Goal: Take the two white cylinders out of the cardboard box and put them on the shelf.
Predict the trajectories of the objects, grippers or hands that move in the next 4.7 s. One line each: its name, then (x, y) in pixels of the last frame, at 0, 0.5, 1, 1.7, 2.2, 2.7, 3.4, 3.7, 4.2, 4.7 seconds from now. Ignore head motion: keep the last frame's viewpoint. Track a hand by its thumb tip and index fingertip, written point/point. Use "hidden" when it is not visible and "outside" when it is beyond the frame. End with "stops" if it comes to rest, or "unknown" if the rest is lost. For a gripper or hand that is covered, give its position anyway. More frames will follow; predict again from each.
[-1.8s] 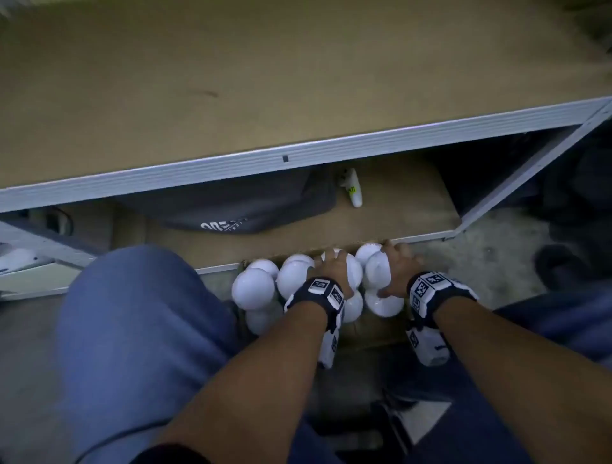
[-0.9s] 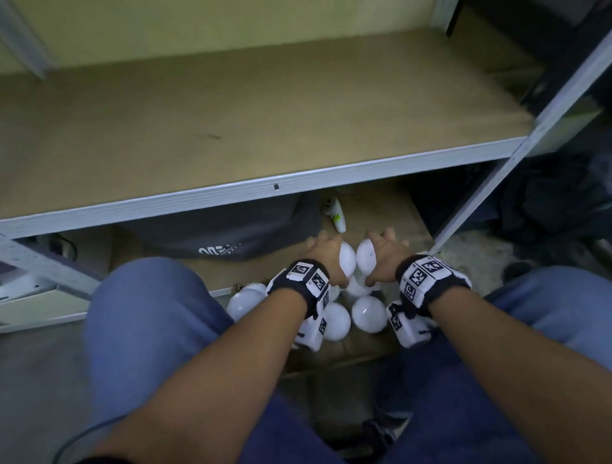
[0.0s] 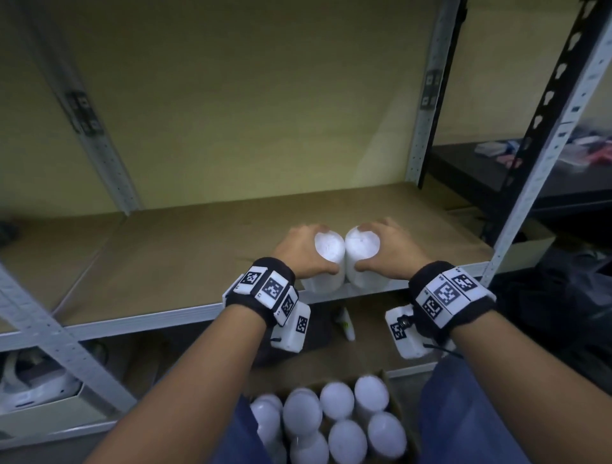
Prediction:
white cylinder: (327, 261) (324, 255) (326, 253) (333, 235) (338, 203) (341, 188) (334, 187) stops
white cylinder: (363, 257) (358, 251) (359, 250) (363, 231) (360, 199) (359, 185) stops
left hand: (337, 269)/(328, 232) (334, 258)/(325, 226) (327, 255)/(325, 238) (325, 228)/(332, 221) (329, 196)/(335, 193) (331, 179)/(337, 177) (331, 184)/(328, 171) (319, 211)/(315, 193) (281, 308)/(280, 288) (260, 420)/(253, 384)
right hand: (354, 270)/(358, 231) (346, 254)/(353, 227) (361, 251)/(358, 238) (369, 225)/(363, 217) (365, 194)/(361, 189) (364, 178)/(360, 176) (360, 186)/(360, 171) (353, 199)/(352, 185) (313, 293)/(311, 277) (290, 386)/(293, 369)

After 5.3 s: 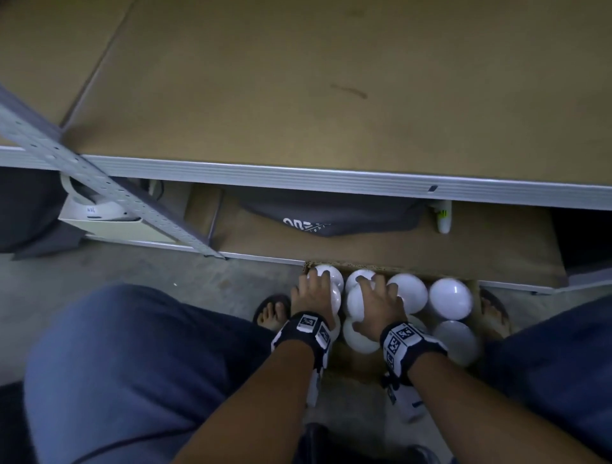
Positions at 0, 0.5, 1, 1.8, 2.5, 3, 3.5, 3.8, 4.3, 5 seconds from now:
white cylinder: (328, 299) (344, 293) (374, 269) (414, 109) (420, 107) (424, 50) outside outside outside outside
white cylinder: (360, 303) (371, 298) (436, 296) (526, 110) (527, 110) (510, 47) outside outside outside outside
left hand: (329, 317)/(327, 277) (350, 320)/(342, 271) (384, 300)/(378, 212) (455, 125)/(413, 35) (383, 112)/(410, 82) (402, 41)/(416, 22) outside outside outside (537, 5)/outside
right hand: (354, 325)/(358, 279) (364, 325)/(368, 276) (423, 322)/(420, 240) (496, 126)/(516, 51) (561, 109)/(523, 86) (547, 36)/(510, 28) outside outside outside outside

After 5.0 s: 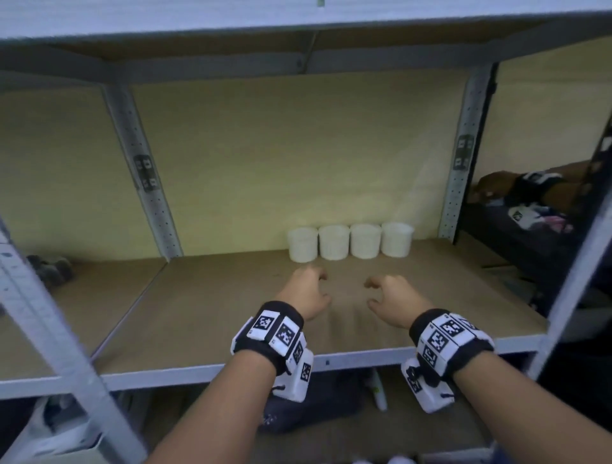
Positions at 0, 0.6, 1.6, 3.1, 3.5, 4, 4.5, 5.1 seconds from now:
white cylinder: outside outside outside (362, 418) (308, 356) (262, 336) (265, 338) (250, 317)
white cylinder: outside outside outside (411, 423) (356, 355) (300, 330) (302, 332) (285, 310)
left hand: (329, 292)/(326, 273) (379, 428)/(377, 411) outside (367, 432)/(363, 368) (318, 362)/(312, 313) (274, 340)/(264, 310) (266, 340)/(267, 324) (238, 315)/(252, 305)
right hand: (370, 299)/(365, 283) (418, 424)/(409, 405) outside (401, 434)/(387, 374) (345, 358)/(339, 319) (291, 333)/(295, 309) (312, 329)/(304, 321) (296, 308)/(291, 303)

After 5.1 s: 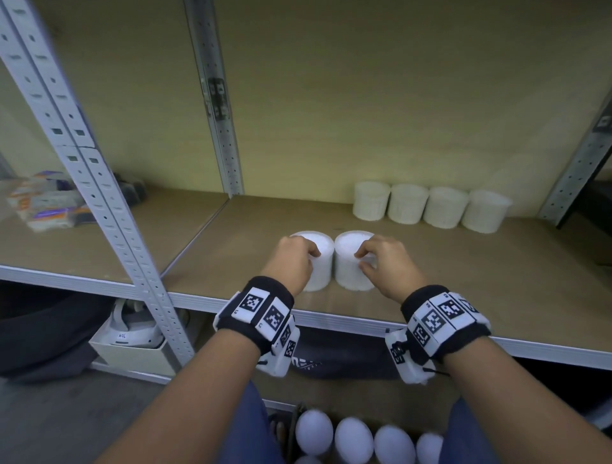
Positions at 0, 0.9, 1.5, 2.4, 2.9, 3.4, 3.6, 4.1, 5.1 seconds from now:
white cylinder: (316, 260) (309, 201) (311, 196) (304, 196) stops
white cylinder: (354, 260) (332, 201) (332, 198) (337, 198) stops
white cylinder: (308, 460) (308, 460) (308, 460) (308, 460) (308, 460) outside outside outside (387, 315)
white cylinder: outside outside outside outside outside outside outside outside (444, 324)
left hand: (302, 256)/(317, 249) (298, 193)/(307, 189) (302, 190)/(310, 185) (335, 278)/(335, 258) (339, 427)/(337, 409) outside/(326, 459) outside outside/(325, 458) (405, 332)/(406, 278)
right hand: (363, 261)/(357, 255) (336, 198)/(335, 195) (337, 194)/(335, 191) (366, 283)/(361, 264) (379, 429)/(376, 409) outside/(351, 463) outside outside/(342, 456) (438, 348)/(424, 272)

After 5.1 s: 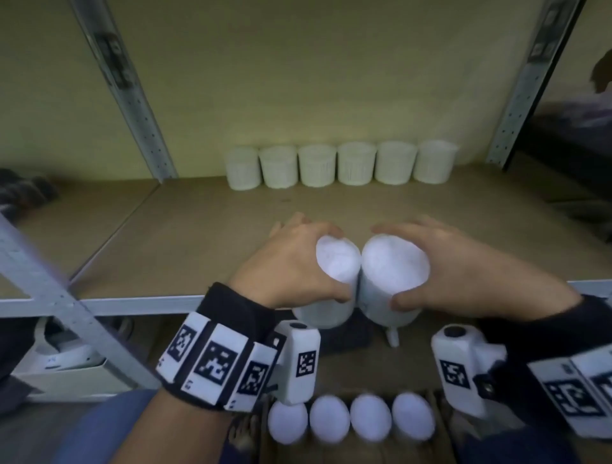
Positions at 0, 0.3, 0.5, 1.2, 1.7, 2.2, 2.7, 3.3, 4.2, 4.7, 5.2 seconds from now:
white cylinder: (330, 280) (332, 238) (334, 233) (332, 236) (360, 225) (405, 195) (414, 179) (413, 176) (403, 178) stops
white cylinder: (391, 278) (381, 240) (380, 235) (380, 240) (406, 230) (440, 200) (443, 183) (439, 179) (448, 183) stops
left hand: (350, 295)/(348, 234) (347, 249)/(340, 210) (348, 244)/(339, 207) (330, 244)/(337, 228) (355, 227)/(369, 214) (393, 189)/(407, 183) (402, 173)/(413, 169) (412, 181)/(410, 158) (378, 396)/(375, 379) (379, 421)/(371, 390) (386, 428)/(381, 393)
right hand: (386, 307)/(365, 224) (367, 250)/(370, 212) (367, 239)/(371, 208) (383, 239)/(376, 226) (410, 223)/(404, 214) (445, 193)/(443, 185) (450, 174)/(447, 168) (443, 181)/(446, 161) (420, 401)/(420, 398) (416, 422)/(410, 399) (405, 423)/(404, 386)

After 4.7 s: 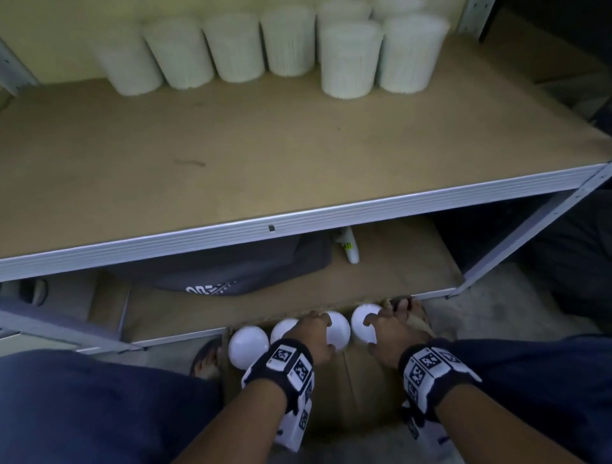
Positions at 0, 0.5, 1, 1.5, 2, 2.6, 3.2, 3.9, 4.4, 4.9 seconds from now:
white cylinder: (335, 331) (340, 334) (338, 339) (350, 319) (335, 278) (210, 211) (209, 173) (222, 153) (240, 99) (245, 79)
white cylinder: (366, 323) (365, 333) (364, 339) (374, 318) (388, 266) (324, 198) (290, 169) (298, 150) (298, 102) (296, 83)
left hand: (335, 344)/(328, 315) (345, 345)/(340, 314) (336, 354)/(341, 316) (355, 345)/(348, 302) (356, 316)/(357, 238) (234, 203)/(228, 117) (218, 167)/(198, 127) (202, 149)/(207, 125) (229, 85)/(227, 67) (233, 64)/(232, 48)
right hand: (370, 340)/(366, 318) (363, 338)/(362, 304) (370, 345)/(355, 310) (374, 331)/(368, 297) (389, 318)/(365, 237) (254, 195)/(252, 119) (231, 160)/(241, 107) (276, 130)/(268, 111) (283, 71)/(280, 65) (289, 53)/(282, 45)

